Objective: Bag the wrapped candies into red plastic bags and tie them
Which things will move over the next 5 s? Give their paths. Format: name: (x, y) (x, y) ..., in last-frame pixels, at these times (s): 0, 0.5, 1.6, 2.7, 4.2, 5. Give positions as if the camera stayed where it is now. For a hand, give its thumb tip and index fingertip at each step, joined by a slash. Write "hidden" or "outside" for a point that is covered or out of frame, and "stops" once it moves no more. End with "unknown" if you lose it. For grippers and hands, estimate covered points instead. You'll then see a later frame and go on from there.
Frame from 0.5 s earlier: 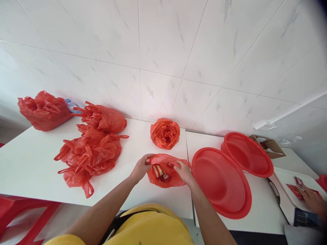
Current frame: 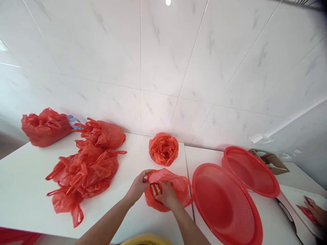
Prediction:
left hand: (151, 184)/(154, 171) (150, 183)/(152, 171) (149, 181)/(152, 167) (145, 195)/(152, 176) (142, 196)/(152, 178) (141, 186)/(148, 170)
right hand: (160, 196)/(157, 186) (164, 188)/(161, 179) (196, 193)/(199, 202) (168, 186)/(165, 187) (159, 193)/(157, 188) (188, 192)/(196, 182)

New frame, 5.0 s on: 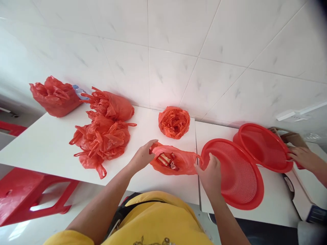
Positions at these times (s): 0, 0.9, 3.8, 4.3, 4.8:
red plastic bag: (173, 161) (185, 162) hidden (97, 130) (93, 130)
left hand: (152, 154)/(158, 141) (156, 148)/(168, 138) unknown
right hand: (198, 162)/(207, 155) (209, 150)/(207, 153) unknown

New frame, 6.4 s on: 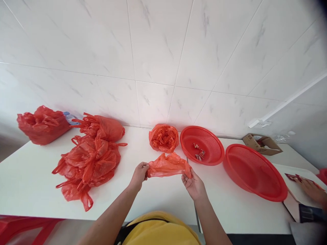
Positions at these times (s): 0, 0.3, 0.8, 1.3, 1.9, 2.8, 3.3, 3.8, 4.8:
red plastic bag: (168, 166) (173, 170) (167, 176) (172, 180) (177, 182) (164, 172) stops
handful of wrapped candies: (199, 152) (199, 152) (199, 152) (199, 152) (199, 152) (199, 152) (199, 152) (197, 162) (194, 185)
red plastic basket: (202, 146) (202, 146) (202, 146) (202, 146) (202, 146) (207, 162) (214, 183) stops
left hand: (150, 165)/(148, 168) (164, 174)/(161, 164) (160, 169)/(159, 168) (157, 190)/(159, 179) (163, 172)/(159, 176) (147, 167)/(146, 165) (149, 165)/(148, 163) (147, 167)/(146, 165) (150, 167)/(149, 166)
right hand: (190, 168)/(189, 167) (187, 166)/(185, 167) (174, 180)/(174, 175) (181, 187)/(178, 171) (180, 190)/(177, 183) (201, 184)/(197, 179) (203, 190)/(210, 181) unknown

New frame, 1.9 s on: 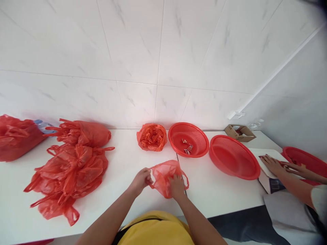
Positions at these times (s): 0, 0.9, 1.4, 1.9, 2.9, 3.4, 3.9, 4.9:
red plastic bag: (168, 178) (153, 170) (155, 168) (153, 170) (155, 169) (155, 170) (155, 170) (147, 176)
handful of wrapped candies: (187, 146) (187, 146) (187, 146) (186, 156) (185, 178) (178, 167) (180, 156) (149, 180)
red plastic basket: (189, 140) (194, 154) (201, 173) stops
left hand: (152, 170)/(149, 175) (135, 167)/(134, 166) (137, 165)/(136, 163) (135, 168)/(135, 166) (138, 167)/(138, 167) (138, 169)/(138, 168) (139, 170)/(140, 167) (131, 167)/(133, 164)
right hand: (171, 185)/(168, 179) (189, 176)/(186, 172) (192, 181)/(198, 172) unknown

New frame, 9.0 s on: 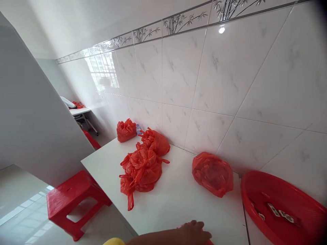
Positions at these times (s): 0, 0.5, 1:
red plastic bag: (207, 242) (168, 172) (149, 157)
left hand: outside/(212, 244) (158, 174)/(165, 162) (154, 164)/(152, 155)

